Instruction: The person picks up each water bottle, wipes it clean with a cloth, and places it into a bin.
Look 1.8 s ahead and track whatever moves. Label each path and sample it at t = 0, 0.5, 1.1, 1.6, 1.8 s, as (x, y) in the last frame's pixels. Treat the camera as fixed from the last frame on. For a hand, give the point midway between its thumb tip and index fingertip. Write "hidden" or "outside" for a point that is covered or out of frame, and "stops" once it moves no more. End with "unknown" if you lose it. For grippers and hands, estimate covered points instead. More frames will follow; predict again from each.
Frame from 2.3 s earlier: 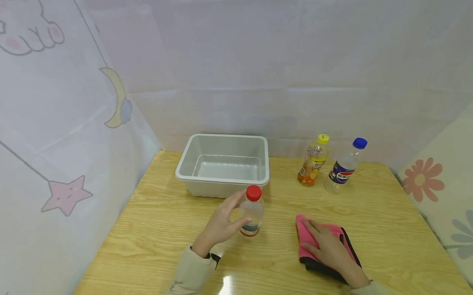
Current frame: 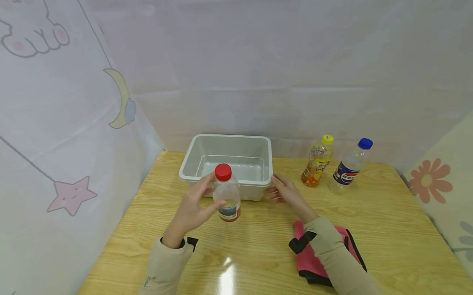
clear water bottle with red cap: (227, 195) (226, 183) (227, 158) (236, 140) (242, 138)
left hand: (226, 189) (224, 176) (223, 149) (235, 130) (242, 127)

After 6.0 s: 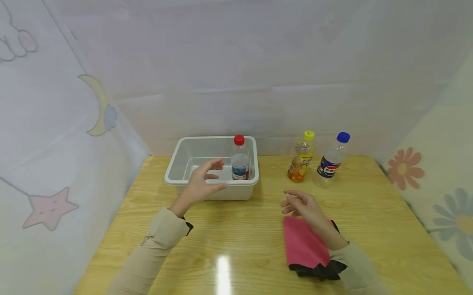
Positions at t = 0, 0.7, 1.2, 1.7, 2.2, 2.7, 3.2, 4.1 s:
pink cloth with black edge: (312, 247) (312, 247) (312, 245) (314, 249) (321, 250) (330, 241) (334, 236) (337, 239)
left hand: (230, 173) (247, 199) (259, 194) (279, 184) (290, 173) (305, 161) (308, 152) (308, 145)
right hand: (291, 194) (303, 226) (300, 238) (301, 239) (312, 234) (324, 224) (330, 219) (335, 223)

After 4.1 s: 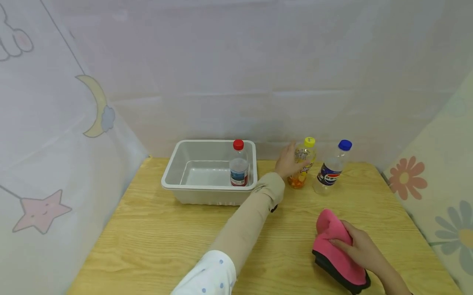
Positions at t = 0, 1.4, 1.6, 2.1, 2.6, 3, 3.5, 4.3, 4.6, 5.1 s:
pink cloth with black edge: (336, 250) (336, 252) (337, 250) (336, 241) (332, 236) (330, 235) (320, 235) (301, 238) (300, 238) (296, 246)
orange-label bottle with yellow cap: (302, 164) (301, 175) (300, 179) (297, 192) (291, 204) (281, 212) (277, 221) (273, 223) stops
left hand: (308, 151) (308, 161) (309, 166) (305, 179) (297, 190) (286, 200) (280, 210) stops
right hand: (335, 232) (337, 234) (341, 231) (347, 221) (345, 218) (344, 214) (329, 214) (301, 213) (297, 216) (292, 222)

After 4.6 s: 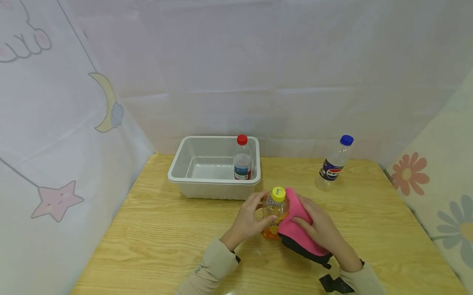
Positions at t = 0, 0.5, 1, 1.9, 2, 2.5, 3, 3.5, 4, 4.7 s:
pink cloth with black edge: (301, 229) (297, 238) (294, 248) (304, 233) (304, 231) (305, 228) (303, 228) (300, 230) (297, 241) (291, 252)
right hand: (298, 209) (294, 215) (286, 224) (303, 209) (304, 209) (306, 204) (301, 205) (295, 207) (290, 215) (285, 226)

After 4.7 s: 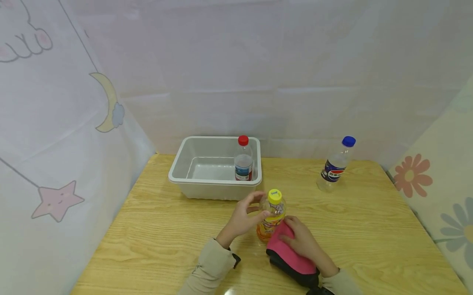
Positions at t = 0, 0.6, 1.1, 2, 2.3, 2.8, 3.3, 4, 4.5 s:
pink cloth with black edge: (292, 253) (300, 243) (303, 233) (299, 237) (298, 240) (295, 246) (294, 249) (301, 244) (306, 237)
right hand: (285, 228) (294, 218) (298, 209) (293, 211) (292, 214) (287, 220) (285, 225) (294, 219) (301, 212)

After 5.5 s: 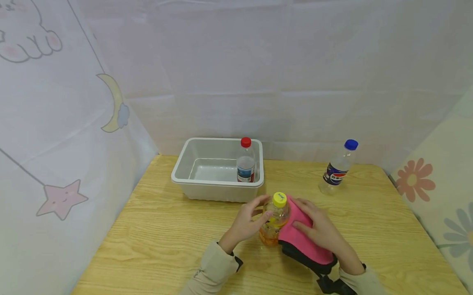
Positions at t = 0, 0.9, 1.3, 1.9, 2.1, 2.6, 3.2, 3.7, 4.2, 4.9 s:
pink cloth with black edge: (304, 235) (298, 249) (297, 253) (306, 243) (309, 239) (311, 231) (305, 229) (301, 237) (297, 245) (297, 253)
right hand: (297, 211) (288, 225) (288, 229) (298, 219) (301, 215) (304, 208) (299, 207) (294, 212) (289, 220) (287, 227)

